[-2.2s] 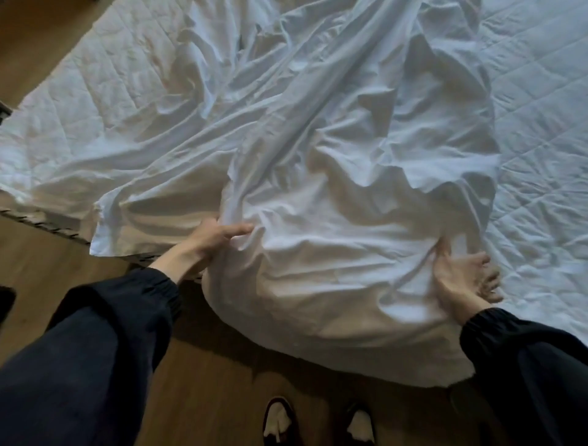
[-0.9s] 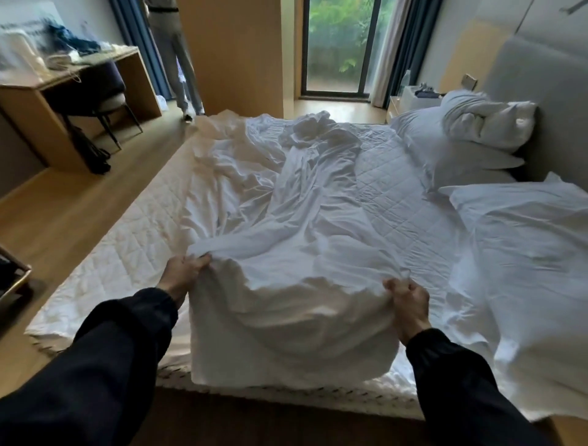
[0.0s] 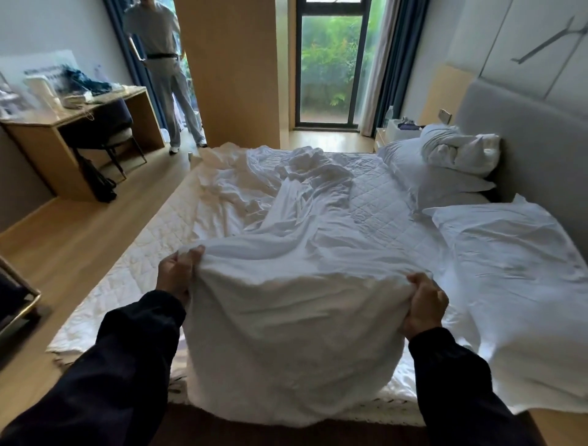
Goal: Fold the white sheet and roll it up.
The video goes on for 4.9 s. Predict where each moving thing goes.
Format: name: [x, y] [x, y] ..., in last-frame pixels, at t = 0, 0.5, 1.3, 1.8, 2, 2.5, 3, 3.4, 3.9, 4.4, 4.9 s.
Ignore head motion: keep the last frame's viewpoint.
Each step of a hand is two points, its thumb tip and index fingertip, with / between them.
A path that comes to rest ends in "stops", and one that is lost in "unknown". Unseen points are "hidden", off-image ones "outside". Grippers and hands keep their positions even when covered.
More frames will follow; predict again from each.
white bed sheet: [299, 280] [309, 245] [320, 189] [316, 217] [314, 223] [314, 217] [321, 260] [323, 291] [323, 269] [327, 235] [329, 241]
left hand: [203, 246]/[203, 253] [245, 216]/[244, 212] [288, 182]/[280, 178] [295, 263]/[300, 237] [290, 267]/[296, 244] [292, 249]/[300, 243] [287, 316]/[302, 307] [288, 365]/[295, 357] [294, 288]/[290, 288] [301, 241]/[301, 241] [312, 252]/[310, 241]
right hand: [408, 272]/[410, 276] [394, 243]/[390, 241] [349, 195]/[354, 188] [321, 264]/[322, 239] [324, 273]/[320, 250] [334, 260]/[329, 253] [345, 336]/[341, 320] [350, 354]/[343, 353] [354, 301]/[348, 301] [351, 252]/[348, 253] [336, 257]/[337, 250]

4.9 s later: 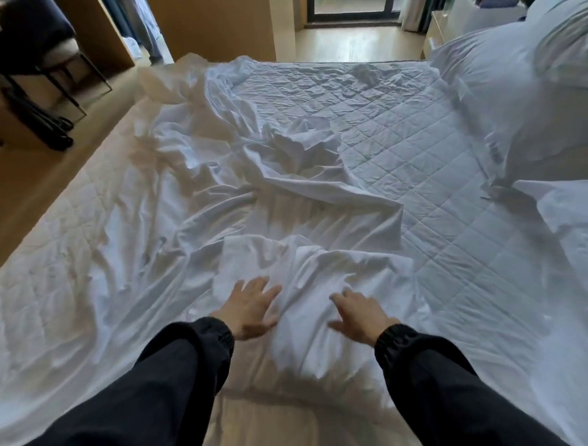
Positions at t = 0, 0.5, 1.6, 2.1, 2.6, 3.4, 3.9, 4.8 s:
white bed sheet: [317, 280] [315, 299] [304, 325] outside [274, 426] [295, 352] [297, 281] [340, 237]
left hand: [279, 312]/[280, 280] [247, 362]/[276, 328] [220, 381]/[238, 368] outside outside [266, 346]/[266, 328] [283, 248]/[260, 250] [343, 201]/[331, 176]
right hand: [330, 321]/[334, 297] [348, 411]/[335, 358] [356, 396]/[346, 391] outside outside [308, 354]/[314, 359] [320, 276]/[314, 266] [364, 220]/[378, 192]

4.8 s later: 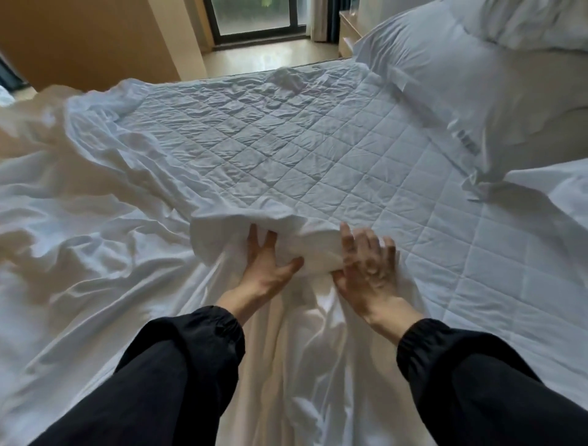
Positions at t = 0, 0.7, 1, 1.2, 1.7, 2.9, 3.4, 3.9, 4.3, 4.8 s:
white bed sheet: [312, 317] [361, 269] [352, 268] [353, 261] [337, 285] outside outside outside outside outside
left hand: [302, 258]/[274, 220] [318, 248]/[301, 211] [287, 235]/[282, 227] [250, 197]/[252, 192] [254, 255]/[220, 235] outside outside outside outside outside
right hand: [341, 278]/[349, 231] [405, 252]/[406, 232] [357, 261]/[359, 242] [304, 257]/[314, 237] [275, 297]/[286, 290] outside outside outside outside outside

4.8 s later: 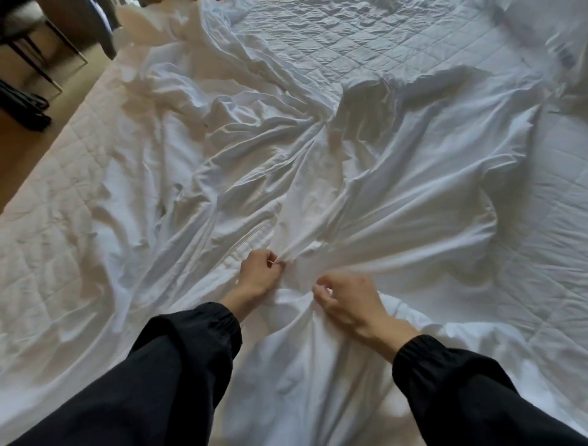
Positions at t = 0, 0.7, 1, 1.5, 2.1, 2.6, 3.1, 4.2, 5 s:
white bed sheet: [372, 276] [369, 282] [367, 291] [358, 294] [387, 368] [401, 423] [383, 403] [442, 390] [424, 259]
left hand: [280, 259]/[279, 266] [252, 268]/[254, 263] [276, 295]/[268, 290] [254, 315]/[251, 309] [280, 354]/[266, 308] outside/[329, 443] outside [323, 381]/[338, 359] [383, 290]/[374, 250]
right hand: [316, 285]/[317, 281] [303, 338]/[311, 343] [277, 353]/[286, 342] [280, 311]/[295, 313] [329, 432]/[339, 359] outside outside outside/[528, 421] [420, 297]/[420, 259]

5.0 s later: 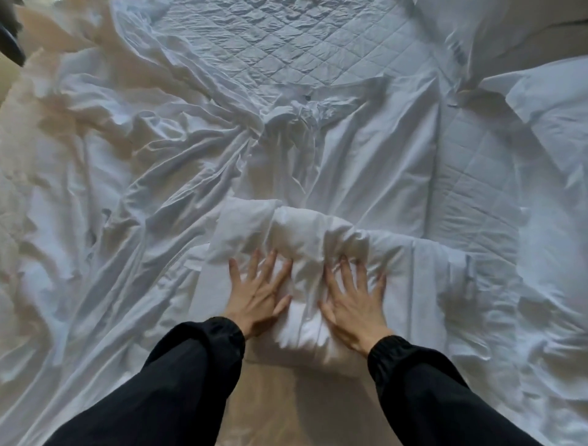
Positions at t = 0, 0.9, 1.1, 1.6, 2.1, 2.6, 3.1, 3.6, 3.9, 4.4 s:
white bed sheet: [326, 262] [328, 276] [328, 281] [341, 366] [351, 348] [363, 244] [348, 223] [346, 233] [348, 236] [350, 239]
left hand: [290, 295]/[289, 258] [270, 339]/[295, 303] [254, 333]/[286, 303] [250, 442]/[290, 408] [272, 356]/[276, 354] [283, 209]/[294, 191] [327, 220]/[325, 189] [324, 230]/[321, 205] [324, 230]/[320, 203] [290, 297]/[310, 246]
right hand: [322, 296]/[326, 261] [372, 385]/[353, 332] [374, 367]/[358, 349] outside/[377, 435] [431, 372]/[414, 343] [362, 260]/[362, 220] [349, 210]/[359, 189] [342, 231]/[351, 212] [345, 236]/[354, 214] [378, 292]/[363, 265]

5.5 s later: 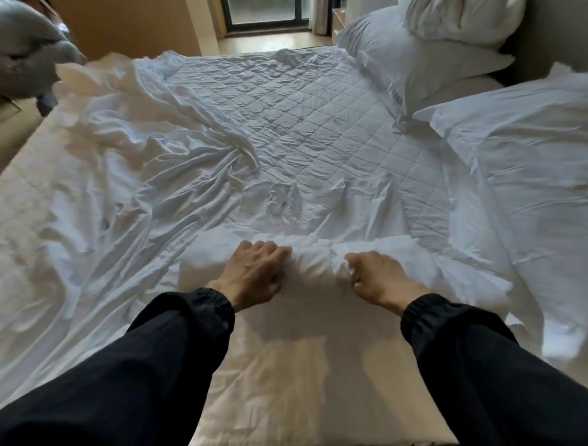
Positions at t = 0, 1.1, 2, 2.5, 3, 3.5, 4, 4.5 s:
white bed sheet: [326, 262] [332, 215] [332, 215] [332, 210] [334, 210] [334, 211] [340, 216] [336, 212]
left hand: [277, 275]/[286, 253] [302, 202]/[295, 183] [356, 210]/[352, 189] [349, 195]/[348, 178] [392, 218]/[388, 195] [384, 215]/[383, 190] [375, 186]/[357, 187] [379, 179]/[359, 183]
right hand: [358, 274]/[350, 270] [331, 204]/[342, 189] [389, 217]/[397, 199] [414, 198]/[412, 196] [407, 214]/[411, 218] [417, 208]/[419, 211] [394, 182]/[402, 187] [419, 181]/[420, 191]

